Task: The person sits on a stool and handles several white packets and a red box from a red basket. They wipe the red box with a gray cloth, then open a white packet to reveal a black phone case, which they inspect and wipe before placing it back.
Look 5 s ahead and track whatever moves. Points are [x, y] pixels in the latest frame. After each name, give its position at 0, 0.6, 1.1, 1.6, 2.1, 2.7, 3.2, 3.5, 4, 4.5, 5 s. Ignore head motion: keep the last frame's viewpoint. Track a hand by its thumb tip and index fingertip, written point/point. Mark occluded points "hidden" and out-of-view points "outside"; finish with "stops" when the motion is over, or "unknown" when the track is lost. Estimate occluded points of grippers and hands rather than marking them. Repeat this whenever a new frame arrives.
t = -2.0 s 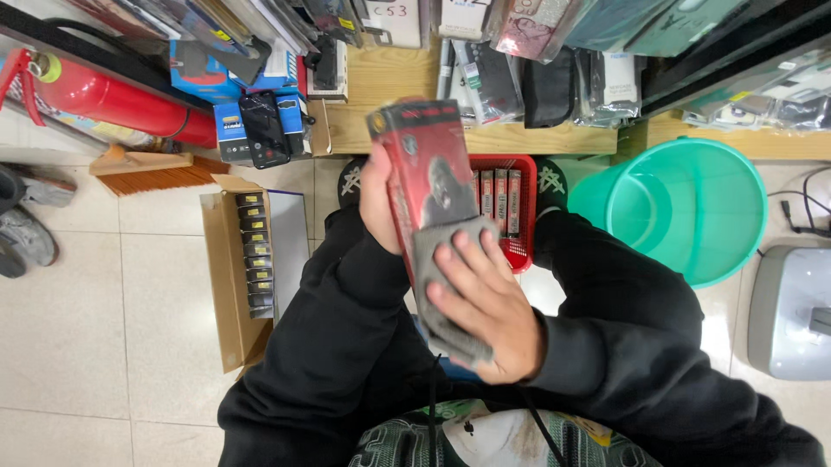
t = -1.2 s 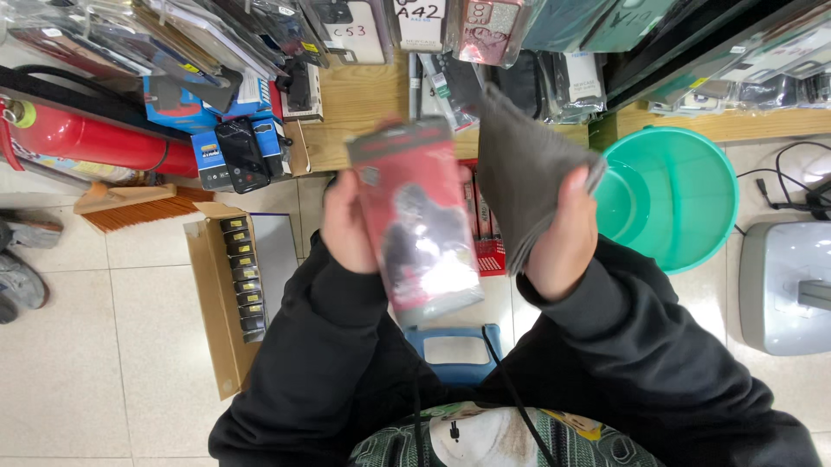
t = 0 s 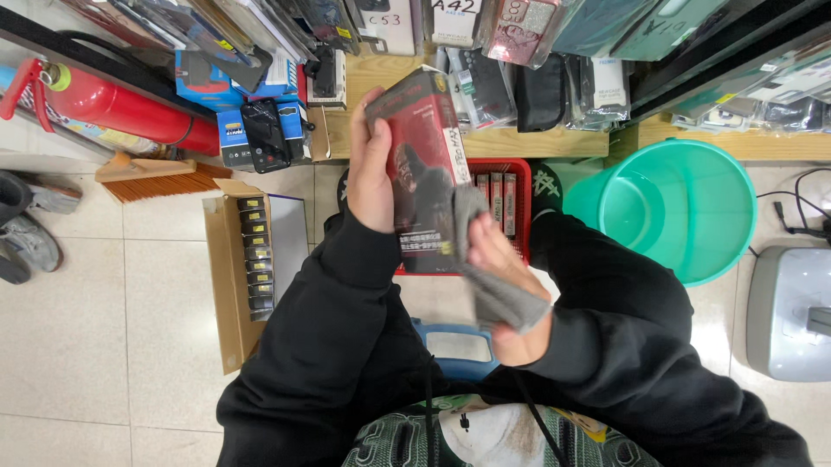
red and black screen protector box: [422, 175] [487, 238] [451, 202] [479, 220] [474, 214] [425, 169] [498, 229] [500, 194] [466, 204] [482, 193] [477, 218]
gray cloth: [491, 266] [564, 165] [498, 224] [561, 164] [532, 193] [507, 213] [549, 157] [595, 163] [518, 194] [562, 176] [524, 192]
left hand: [385, 123]/[381, 90] [470, 175]/[467, 139] [423, 145]/[417, 118] [456, 156]/[451, 124] [454, 162]/[440, 127] [383, 116]/[371, 92] [494, 204]/[469, 157] [499, 213]/[469, 164] [483, 207]/[468, 179] [472, 197]/[458, 182] [486, 208]/[473, 195]
right hand: [495, 268]/[476, 225] [582, 188]/[535, 120] [516, 269]/[478, 204] [585, 184]/[561, 148] [530, 217]/[507, 149] [537, 199]/[516, 168] [567, 173]/[542, 123] [620, 183]/[605, 135] [512, 254]/[490, 174] [584, 162]/[548, 142] [534, 235]/[507, 166]

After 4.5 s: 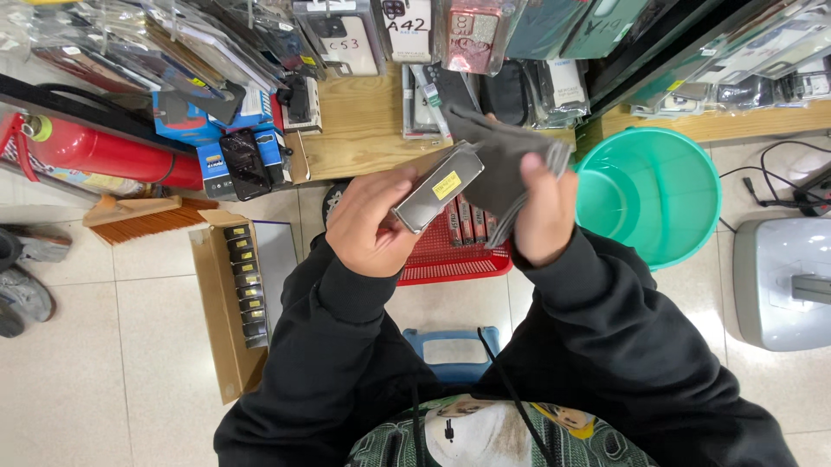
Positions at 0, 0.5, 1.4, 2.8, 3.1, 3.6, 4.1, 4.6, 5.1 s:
red and black screen protector box: [438, 189] [436, 213] [361, 185] [367, 184] [375, 172] [433, 235] [375, 186] [441, 252] [371, 194]
gray cloth: [509, 166] [475, 183] [437, 209] [511, 153] [401, 265] [449, 171] [403, 278] [469, 173] [407, 298]
left hand: [429, 194]/[414, 182] [444, 203]/[430, 192] [292, 146]/[321, 104] [308, 128]/[367, 131] [322, 112]/[350, 125] [414, 164]/[412, 160] [328, 127]/[348, 135] [419, 173]/[418, 168] [314, 136]/[336, 142]
right hand: [524, 151]/[494, 137] [487, 222]/[458, 162] [458, 277]/[419, 216] [559, 153]/[525, 118] [411, 304]/[392, 239] [454, 202]/[444, 139] [414, 326]/[387, 265] [489, 189]/[457, 143] [409, 345]/[383, 279]

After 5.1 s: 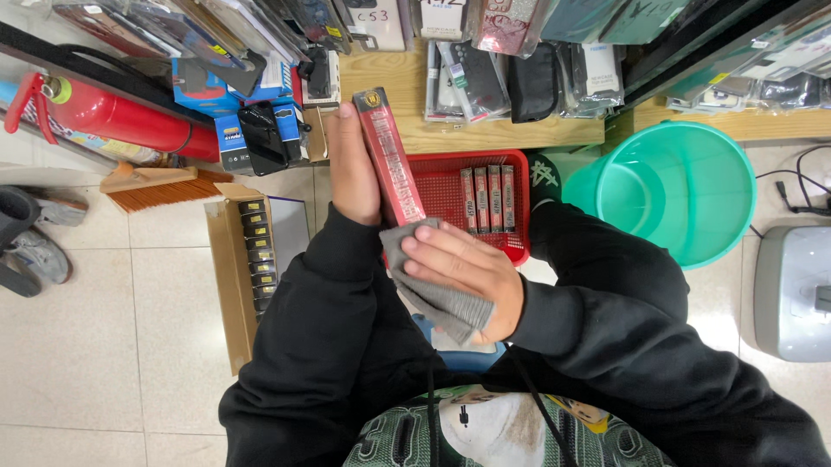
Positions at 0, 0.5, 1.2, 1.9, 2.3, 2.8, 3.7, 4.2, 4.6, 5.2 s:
red and black screen protector box: [396, 175] [465, 246] [415, 208] [456, 228] [460, 233] [443, 235] [424, 175] [468, 217] [406, 132] [441, 163]
gray cloth: [431, 285] [505, 166] [442, 254] [563, 147] [509, 214] [504, 237] [435, 237] [522, 152] [507, 174] [564, 128]
left hand: [342, 111]/[364, 119] [447, 157]/[458, 159] [369, 150]/[432, 119] [453, 177]/[469, 140] [481, 267]/[444, 132] [476, 265]/[437, 132] [355, 133]/[400, 99] [425, 152]/[468, 132] [340, 130]/[381, 81] [456, 188]/[448, 151]
right hand: [431, 334]/[407, 264] [507, 188]/[482, 131] [424, 316]/[406, 234] [611, 140]/[569, 110] [546, 279]/[476, 208] [540, 312]/[474, 239] [413, 287]/[398, 237] [534, 148]/[521, 94] [548, 162]/[501, 137] [578, 147]/[562, 128]

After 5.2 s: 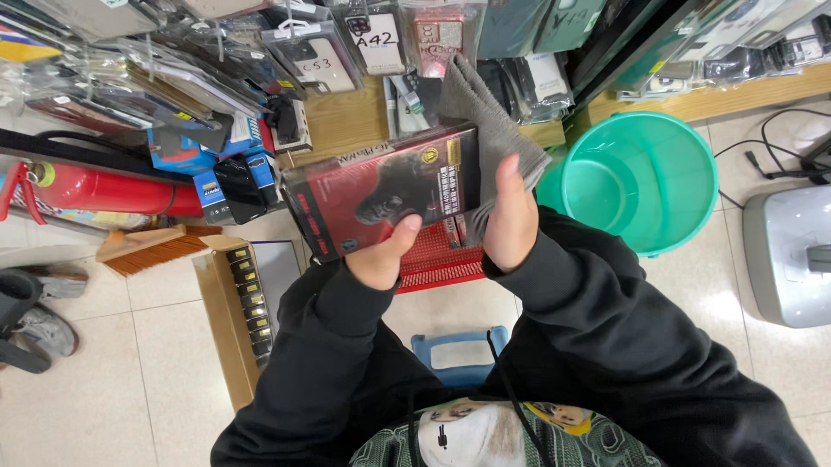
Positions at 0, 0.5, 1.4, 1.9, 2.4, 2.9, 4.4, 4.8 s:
red and black screen protector box: [386, 192] [342, 188] [339, 183] [326, 164] [390, 201] [326, 182] [372, 190] [416, 254]
gray cloth: [491, 143] [470, 202] [472, 186] [462, 210] [501, 159] [445, 211] [402, 231] [418, 185]
left hand: [405, 213]/[390, 180] [390, 212]/[365, 175] [357, 213]/[354, 171] [354, 191]/[346, 153] [417, 227]/[389, 186] [382, 201]/[351, 160] [331, 169]/[372, 140] [384, 202]/[395, 161]
right hand: [502, 159]/[493, 142] [472, 192]/[461, 159] [483, 174]/[466, 144] [450, 225]/[432, 187] [511, 156]/[502, 123] [451, 175]/[442, 158] [408, 292]/[380, 217] [412, 238]/[400, 166]

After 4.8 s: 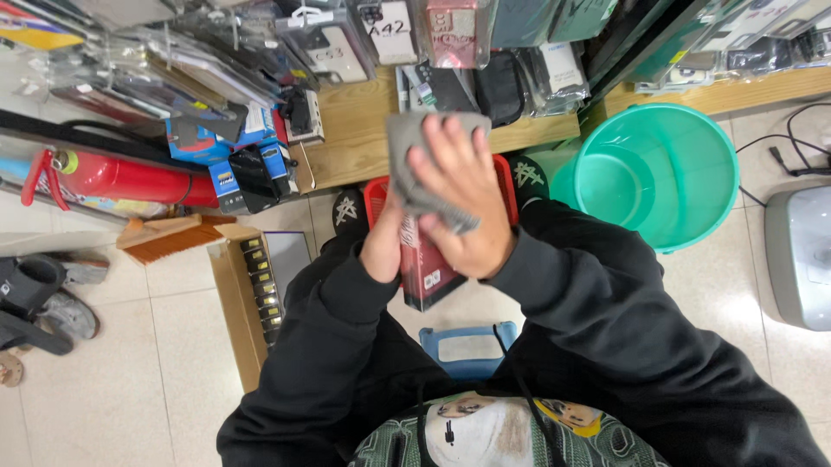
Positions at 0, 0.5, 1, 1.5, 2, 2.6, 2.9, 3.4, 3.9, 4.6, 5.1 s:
red and black screen protector box: [426, 240] [380, 188] [432, 239] [358, 176] [427, 244] [408, 182] [420, 196] [400, 183] [385, 191] [412, 241] [291, 211]
gray cloth: [428, 169] [394, 248] [428, 153] [399, 213] [421, 156] [484, 181] [467, 181] [472, 166] [375, 255] [454, 126] [385, 55]
left hand: [394, 187]/[406, 147] [325, 156]/[368, 124] [410, 188]/[420, 143] [297, 142]/[312, 104] [398, 178]/[413, 135] [410, 208]/[396, 145] [450, 231]/[429, 170] [410, 221]/[367, 169] [324, 173]/[359, 126] [382, 198]/[417, 160] [217, 195]/[260, 166]
right hand: [421, 222]/[410, 149] [395, 317]/[368, 248] [435, 182]/[424, 111] [409, 257]/[390, 194] [411, 206]/[401, 134] [498, 204]/[473, 145] [488, 199]/[452, 142] [498, 164]/[459, 126] [383, 310]/[350, 261] [475, 88]/[471, 107] [424, 13]/[406, 12]

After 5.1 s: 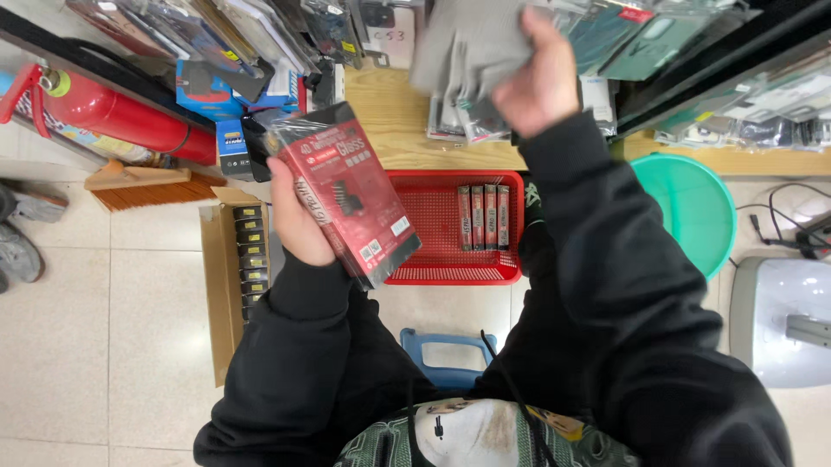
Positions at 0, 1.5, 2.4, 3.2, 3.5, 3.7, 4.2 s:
red and black screen protector box: [348, 195] [485, 185] [509, 189] [490, 171] [467, 169] [475, 186] [512, 144]
gray cloth: [470, 52] [481, 31] stops
left hand: [276, 162]/[324, 140] [505, 213]/[481, 151] [508, 215]/[501, 169] [490, 203]/[448, 130] [499, 197]/[404, 129] [508, 218]/[396, 166] [473, 179]/[393, 115]
right hand: [518, 18]/[498, 12] [499, 179]/[510, 146] [560, 172]/[550, 134] [510, 210]/[506, 194] [495, 219]/[507, 206] [499, 232]/[519, 226] [548, 169]/[574, 154]

